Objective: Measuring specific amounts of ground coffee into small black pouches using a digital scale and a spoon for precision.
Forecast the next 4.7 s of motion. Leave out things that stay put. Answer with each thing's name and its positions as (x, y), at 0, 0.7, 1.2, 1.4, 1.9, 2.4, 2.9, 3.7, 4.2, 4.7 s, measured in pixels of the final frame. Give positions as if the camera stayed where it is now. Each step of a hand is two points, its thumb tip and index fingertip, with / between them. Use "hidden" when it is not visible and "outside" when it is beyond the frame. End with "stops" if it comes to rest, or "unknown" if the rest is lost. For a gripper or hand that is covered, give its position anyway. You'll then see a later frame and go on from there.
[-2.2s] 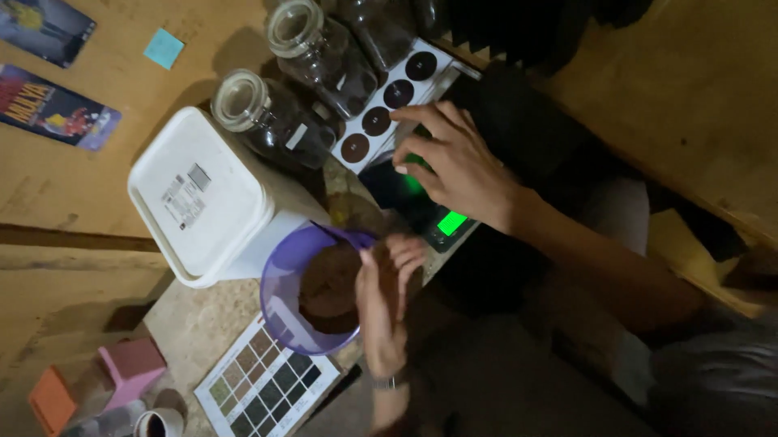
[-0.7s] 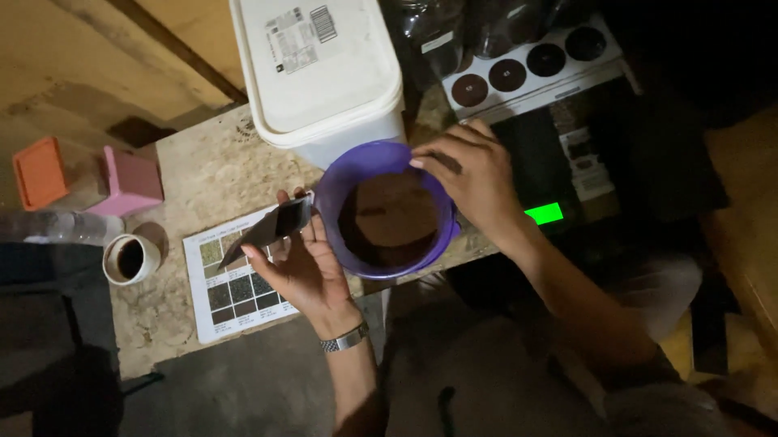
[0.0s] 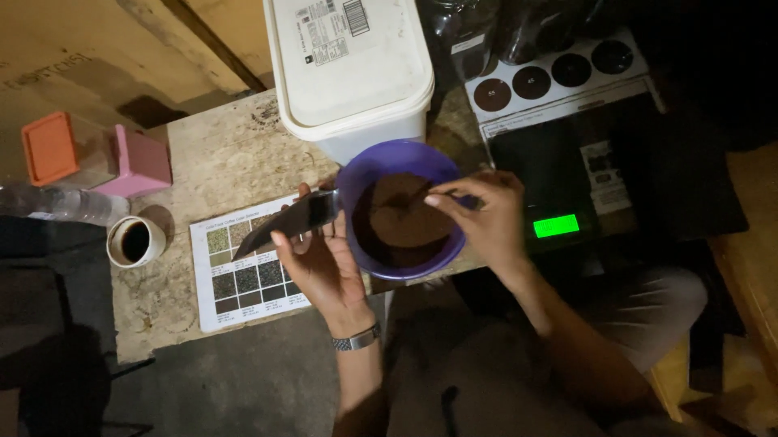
small black pouch: (289, 222) (329, 214) (334, 223) (333, 226) (383, 210) (409, 183) (405, 187) (559, 149) stops
black long-handled spoon: (425, 194) (454, 187) (434, 185) (444, 174) hidden hidden hidden (423, 199) stops
left hand: (273, 232)/(290, 208) (346, 212)/(327, 201) (337, 218)/(331, 210) (331, 228)/(327, 219) (349, 213)/(379, 185) (376, 227)/(358, 207) (402, 216)/(361, 174) (400, 205)/(350, 173) (409, 205)/(360, 177) (407, 206)/(360, 174)
right hand: (424, 198)/(433, 191) (481, 179)/(493, 170) (466, 188)/(467, 173) (494, 172)/(496, 160) (441, 209)/(447, 186) (445, 166)/(449, 161) (434, 170)/(436, 167) (623, 123)/(624, 120) (672, 134)/(665, 118) (660, 199)/(731, 153)

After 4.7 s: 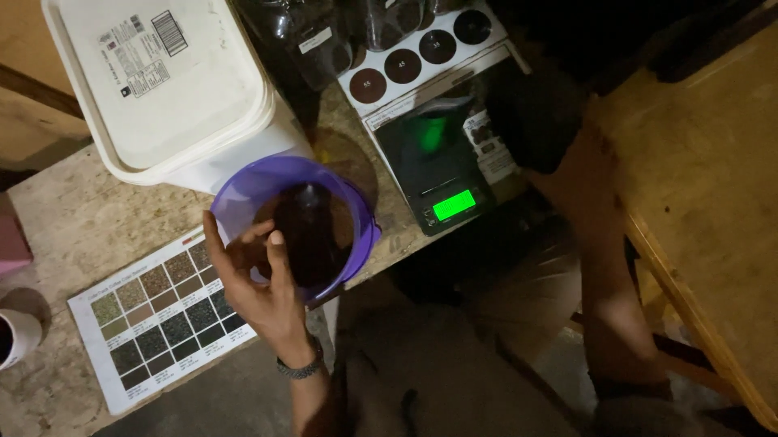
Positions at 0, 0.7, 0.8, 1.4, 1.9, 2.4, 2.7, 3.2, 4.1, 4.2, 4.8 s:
small black pouch: (430, 131) (430, 131) (430, 131) (430, 131) (430, 131) (430, 131) (430, 131) (433, 142) (639, 191) (680, 198) outside
left hand: (271, 232)/(203, 213) (278, 234)/(207, 215) (278, 234)/(209, 214) (284, 229)/(222, 213) (289, 228)/(230, 208) (287, 233)/(235, 208) (309, 225)/(270, 198) (422, 176)/(394, 136) (643, 197)/(647, 179) (675, 189)/(678, 181) outside
right hand: (527, 162)/(576, 105) (511, 161)/(566, 104) (511, 161)/(566, 104) (511, 156)/(564, 105) (509, 153)/(559, 107) (505, 157)/(565, 115) (483, 141)/(496, 101) (455, 133)/(463, 118) (666, 192)/(669, 181) (719, 191)/(723, 188) (732, 230)/outside

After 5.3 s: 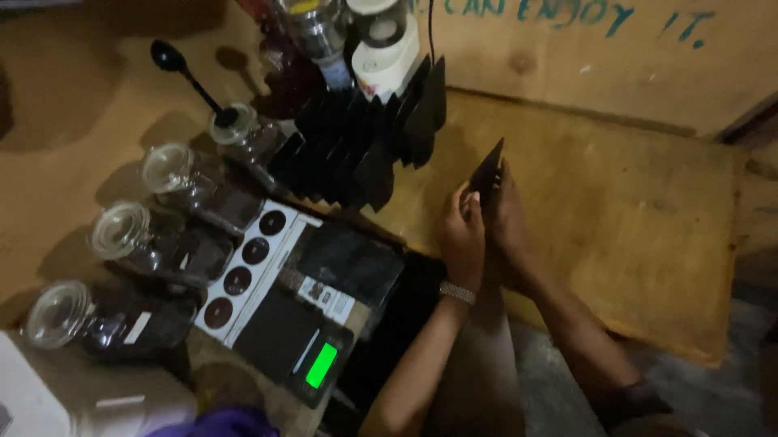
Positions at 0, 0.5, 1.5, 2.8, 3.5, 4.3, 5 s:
small black pouch: (489, 176) (466, 128) (454, 98) (446, 103) stops
small black pouch: (350, 260) (350, 260) (350, 260) (350, 260) (331, 274) (264, 344) (267, 344)
left hand: (474, 195)/(468, 184) (470, 161)/(451, 146) (465, 149)/(442, 132) (298, 348)/(295, 326) (300, 351)/(291, 334) (203, 394)/(211, 372) (277, 370)/(265, 381)
right hand: (475, 207)/(504, 161) (465, 151)/(482, 111) (441, 141)/(468, 91) (364, 257)/(383, 214) (328, 322)/(346, 249) (320, 349)/(320, 336) (312, 354)/(320, 341)

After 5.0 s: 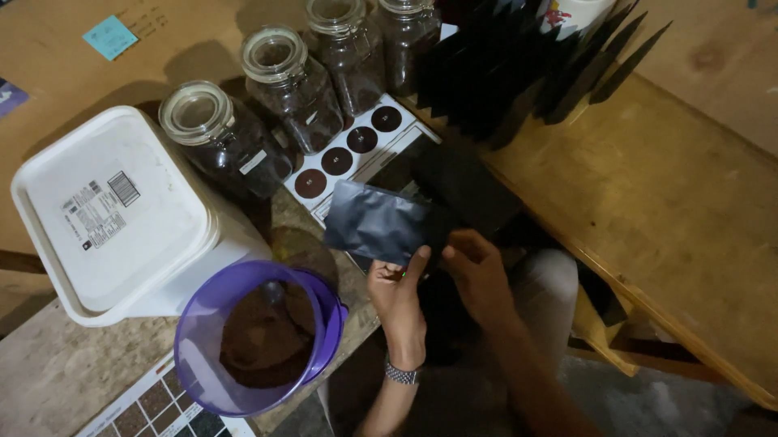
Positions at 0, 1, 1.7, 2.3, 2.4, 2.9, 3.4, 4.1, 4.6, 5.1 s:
small black pouch: (387, 226) (390, 219) (424, 232) (421, 234) (421, 230) (427, 247) (427, 236) (454, 212) (456, 213) (459, 222)
left hand: (425, 248)/(409, 254) (433, 245)/(412, 229) (424, 248)/(418, 225) (415, 254)/(407, 225) (431, 246)/(406, 219) (418, 235)/(377, 235) (375, 229)/(375, 221) (391, 238)/(389, 225) (400, 246)/(390, 228) (406, 251)/(400, 243)
right hand: (444, 250)/(446, 242) (444, 246)/(441, 244) (434, 238)/(433, 238) (439, 237)/(441, 234) (439, 237)/(443, 235) (443, 235)/(441, 236) (445, 241)/(455, 241) (486, 182)/(494, 203) (492, 186)/(494, 200) (501, 194)/(502, 208)

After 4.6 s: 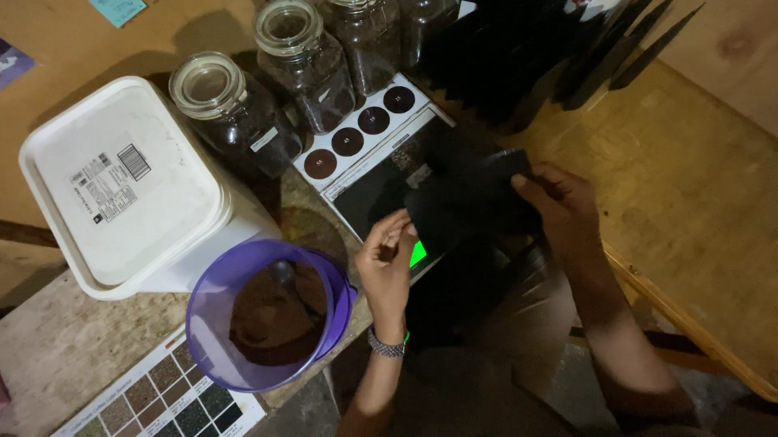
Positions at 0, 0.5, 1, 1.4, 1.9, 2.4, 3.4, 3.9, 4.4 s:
small black pouch: (472, 198) (475, 208) (469, 212) (464, 213) (468, 216) (353, 236) (98, 389) (104, 380) (106, 381)
black long-handled spoon: (294, 291) (294, 291) (294, 291) (294, 291) (294, 291) (294, 291) (279, 287) (281, 284) (270, 284)
left hand: (415, 230)/(406, 211) (421, 236)/(416, 227) (414, 229)/(414, 230) (404, 235)/(409, 243) (406, 248)/(407, 249) (395, 269)/(390, 243) (141, 371)/(139, 351) (141, 375)/(144, 349) (156, 379)/(145, 359)
right hand: (513, 171)/(514, 186) (522, 179)/(522, 194) (512, 187)/(516, 197) (512, 196)/(524, 207) (503, 218)/(525, 210) (404, 308)/(423, 261) (281, 331)/(293, 314) (291, 329)/(302, 317) (257, 289)/(262, 283)

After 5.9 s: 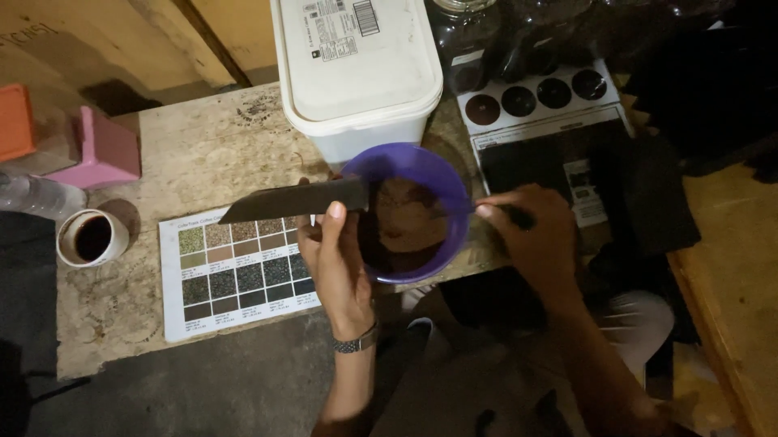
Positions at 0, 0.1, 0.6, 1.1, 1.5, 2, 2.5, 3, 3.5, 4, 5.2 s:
small black pouch: (298, 200) (306, 200) (331, 199) (347, 203) (325, 208) (285, 214) (283, 213) (310, 208) (338, 207) (352, 208) (293, 211)
black long-handled spoon: (459, 205) (466, 207) (471, 194) (432, 199) (422, 203) (446, 224) (417, 232) (467, 210) (468, 195) (432, 210) (438, 212)
left hand: (345, 202)/(317, 192) (351, 199)/(323, 191) (362, 201)/(345, 191) (377, 208)/(363, 192) (352, 204)/(345, 199) (307, 208)/(300, 208) (315, 212)/(303, 207) (343, 215)/(324, 209) (371, 209)/(353, 194) (382, 212)/(366, 194) (322, 205)/(304, 197)
right hand: (475, 207)/(481, 203) (489, 205)/(496, 201) (510, 194)/(522, 187) (436, 204)/(439, 198) (447, 211)/(449, 196) (461, 218)/(465, 213) (425, 233)/(430, 230) (491, 209)/(495, 201) (506, 191)/(517, 184) (435, 222)/(435, 207) (443, 215)/(449, 210)

